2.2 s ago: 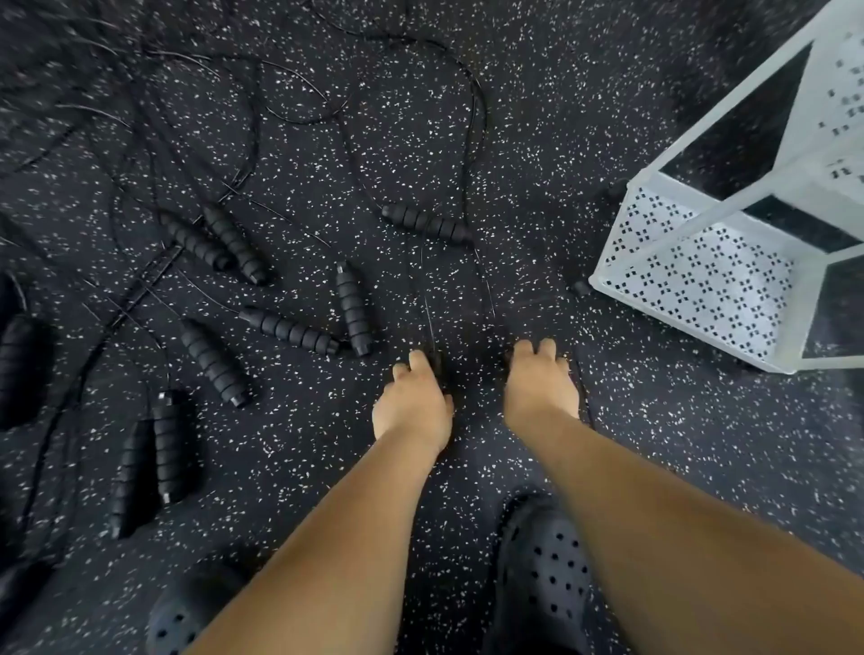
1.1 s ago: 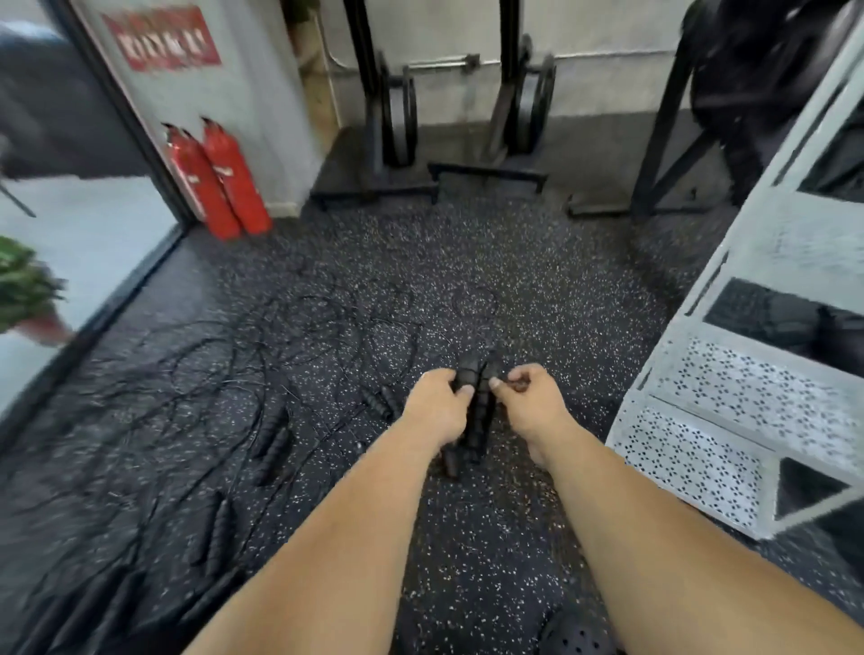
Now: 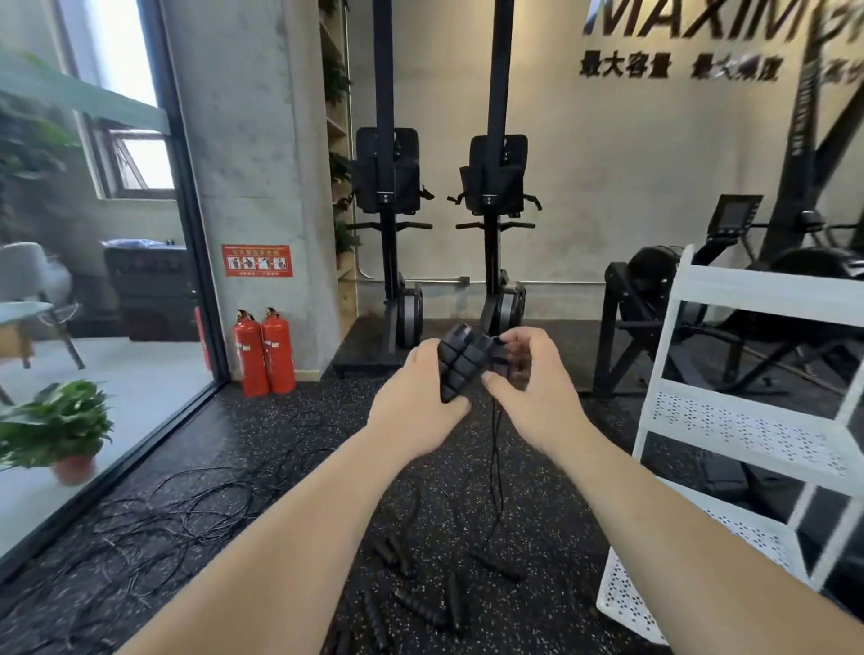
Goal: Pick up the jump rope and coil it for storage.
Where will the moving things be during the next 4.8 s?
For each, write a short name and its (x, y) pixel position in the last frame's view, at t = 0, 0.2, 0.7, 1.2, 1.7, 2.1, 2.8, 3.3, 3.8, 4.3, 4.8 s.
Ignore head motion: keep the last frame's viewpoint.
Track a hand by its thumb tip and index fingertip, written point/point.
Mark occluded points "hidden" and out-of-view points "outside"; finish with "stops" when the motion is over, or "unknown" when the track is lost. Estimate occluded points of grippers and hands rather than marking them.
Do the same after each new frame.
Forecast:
black jump rope with foam handles: (464, 362) (456, 386) (451, 432) (433, 476) (409, 448) (426, 460) (435, 466) (404, 444) (404, 451) (425, 460) (435, 463)
left hand: (466, 399)/(450, 354) (451, 428)/(457, 377) (445, 451)/(429, 428) (425, 490)/(422, 476) (432, 462)/(427, 455) (443, 478)/(449, 460) (452, 483)/(455, 466) (418, 465)/(417, 458) (415, 471)/(414, 461) (437, 483)/(441, 471) (448, 486)/(450, 475)
right hand: (484, 373)/(499, 341) (466, 369)/(474, 335) (443, 427)/(450, 402) (459, 455)/(447, 459) (476, 445)/(475, 462) (447, 470)/(445, 481) (451, 472)/(447, 481) (468, 447)/(468, 465) (466, 461)/(469, 475) (453, 470)/(456, 479) (453, 465)/(452, 474)

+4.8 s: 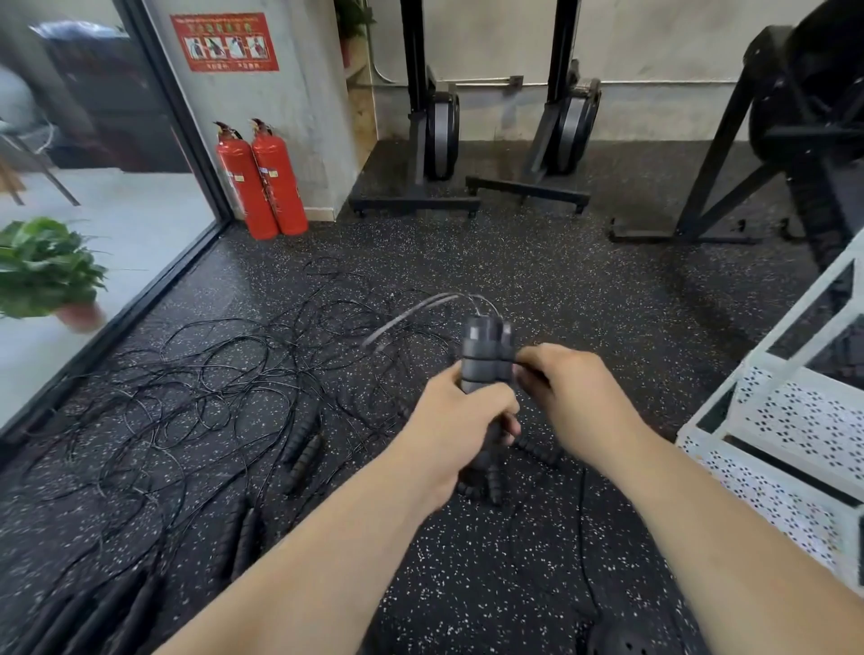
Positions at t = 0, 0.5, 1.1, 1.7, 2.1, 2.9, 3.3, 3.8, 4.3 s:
black jump rope with foam handles: (486, 366) (418, 337) (448, 350) (439, 349) (405, 340) (454, 367) (456, 352) (436, 372) (420, 379)
left hand: (508, 408)/(512, 388) (448, 371)/(443, 356) (478, 390)/(476, 364) (469, 384)/(468, 358) (439, 368)/(441, 338) (445, 382)/(457, 338) (497, 383)/(469, 348) (465, 310)/(457, 335) (426, 343)/(448, 346)
right hand: (515, 368)/(513, 382) (537, 356)/(536, 374) (524, 367)/(526, 382) (534, 360)/(530, 378) (521, 388)/(524, 399) (543, 342)/(528, 329) (532, 318)/(507, 365) (471, 370)/(455, 352) (438, 410)/(443, 358)

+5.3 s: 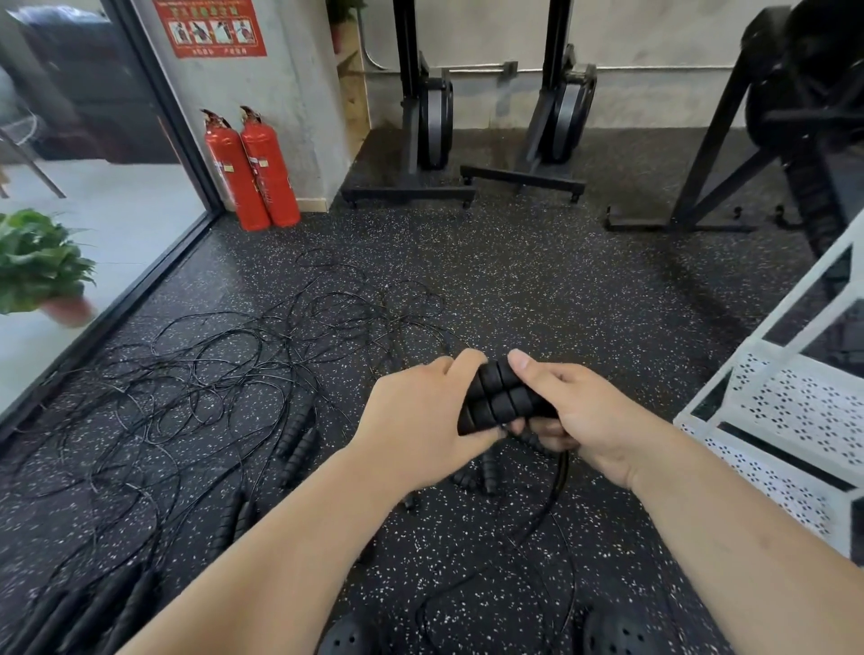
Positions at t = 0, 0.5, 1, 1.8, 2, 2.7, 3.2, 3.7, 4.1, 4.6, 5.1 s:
black jump rope with foam handles: (494, 397) (465, 363) (454, 393) (511, 397) (455, 358) (499, 442) (531, 414) (440, 354) (476, 422) (536, 455) (488, 363)
left hand: (506, 422)/(480, 368) (474, 386)/(452, 355) (455, 409)/(437, 379) (514, 446)/(504, 380) (467, 393)/(448, 355) (484, 459)/(506, 405) (519, 467)/(519, 385) (451, 388)/(429, 346) (468, 451)/(482, 393) (512, 493)/(533, 418) (492, 412)/(471, 352)
right hand: (515, 350)/(498, 397) (519, 372)/(503, 412) (497, 401)/(487, 391) (520, 367)/(528, 400) (499, 393)/(492, 440) (526, 413)/(534, 410) (529, 381)/(544, 407) (492, 423)/(490, 447) (500, 417)/(500, 420) (540, 401)/(556, 404) (515, 384)/(501, 434)

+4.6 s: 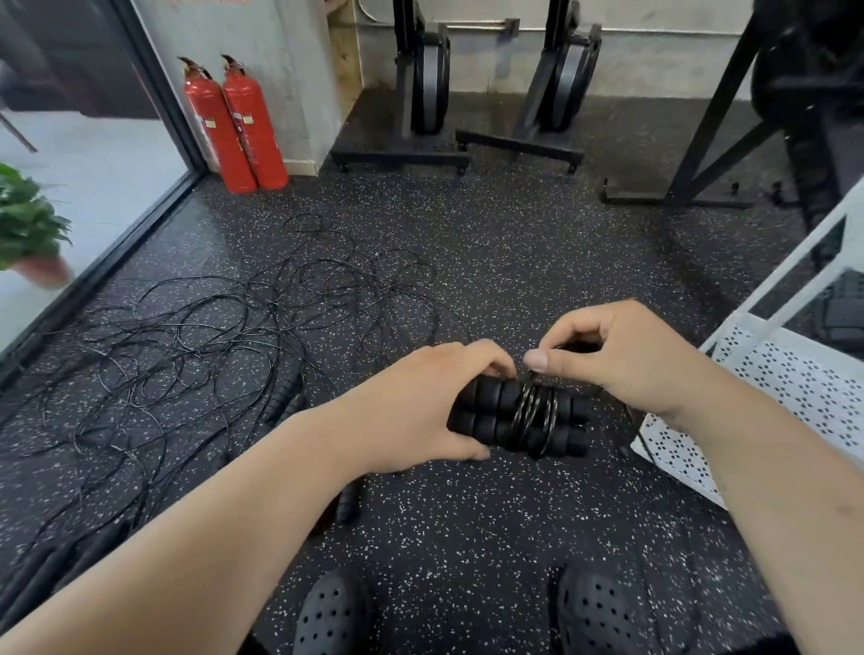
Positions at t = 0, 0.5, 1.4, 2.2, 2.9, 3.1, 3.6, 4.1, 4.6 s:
black jump rope with foam handles: (517, 415) (472, 323) (516, 409) (445, 316) (523, 417) (552, 423) (479, 333) (472, 387) (528, 425)
left hand: (491, 451)/(515, 378) (475, 371)/(455, 310) (485, 438)/(513, 372) (458, 357)/(428, 306) (486, 447)/(514, 384) (516, 465)/(534, 383) (474, 371)/(456, 318) (448, 416)/(471, 363) (478, 433)/(518, 377)
right hand: (523, 361)/(539, 365) (499, 345)/(483, 395) (528, 359)/(542, 356) (487, 366)/(476, 401) (533, 377)/(535, 362) (556, 371)/(550, 365) (502, 369)/(484, 397) (506, 380)/(502, 379) (535, 375)/(540, 375)

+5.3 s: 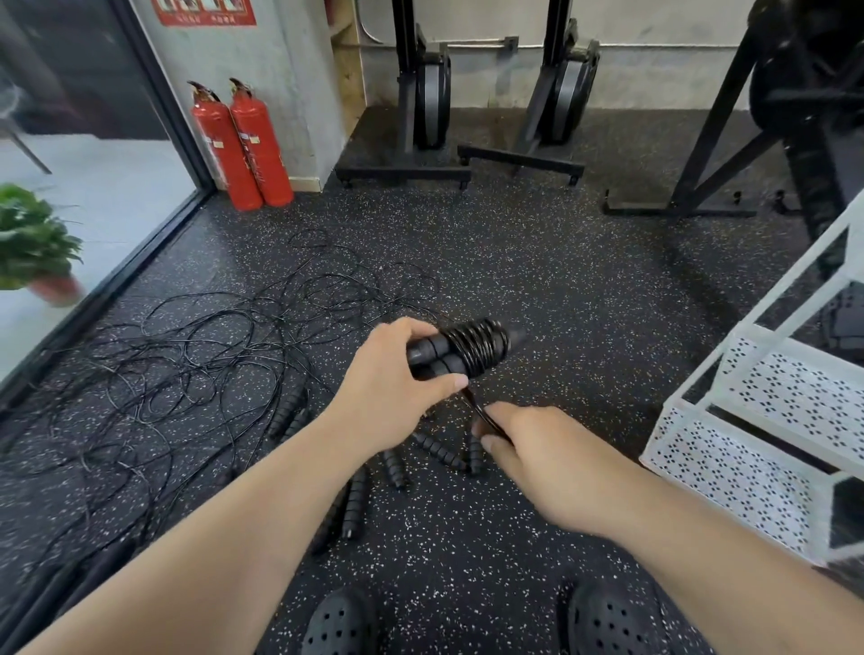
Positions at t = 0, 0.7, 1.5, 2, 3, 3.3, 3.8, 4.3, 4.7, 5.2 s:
black jump rope with foam handles: (459, 350) (512, 442) (492, 330) (483, 329) (478, 341) (479, 324) (483, 350) (466, 341) (462, 340) (469, 343)
left hand: (461, 378)/(438, 334) (481, 461)/(513, 387) (512, 382)/(473, 290) (482, 370)/(462, 286) (472, 321)/(467, 289) (472, 324)/(461, 263) (480, 344)/(484, 288) (470, 341)/(474, 289) (471, 340)/(479, 286) (475, 349)/(493, 296)
right hand: (485, 431)/(481, 437) (514, 425)/(531, 410) (507, 337)/(518, 347) (476, 352)/(483, 347) (518, 311)/(532, 292) (534, 299)/(548, 263) (515, 304)/(524, 275) (505, 329)/(495, 305) (491, 331)/(491, 319) (482, 340)/(483, 332)

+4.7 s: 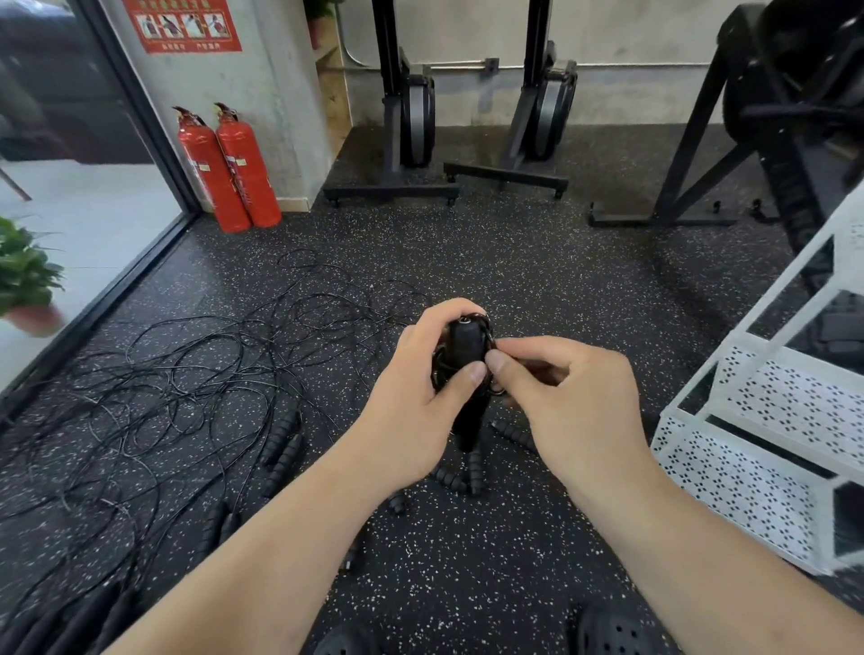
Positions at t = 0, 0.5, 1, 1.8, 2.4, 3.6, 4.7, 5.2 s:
black jump rope with foam handles: (464, 366) (472, 369) (470, 367) (475, 365) (482, 367) (488, 375) (447, 354) (502, 344)
left hand: (474, 366)/(480, 310) (478, 374)/(495, 321) (474, 370)/(487, 320) (475, 363)/(480, 311) (477, 349)/(477, 298) (489, 370)/(497, 320) (441, 325)/(451, 296) (539, 366)/(485, 294)
right hand: (494, 355)/(494, 344) (486, 365)/(485, 356) (488, 358)/(492, 346) (483, 352)/(494, 346) (489, 336)/(503, 340) (508, 344)/(530, 333) (499, 345)/(509, 345) (543, 296)/(508, 297)

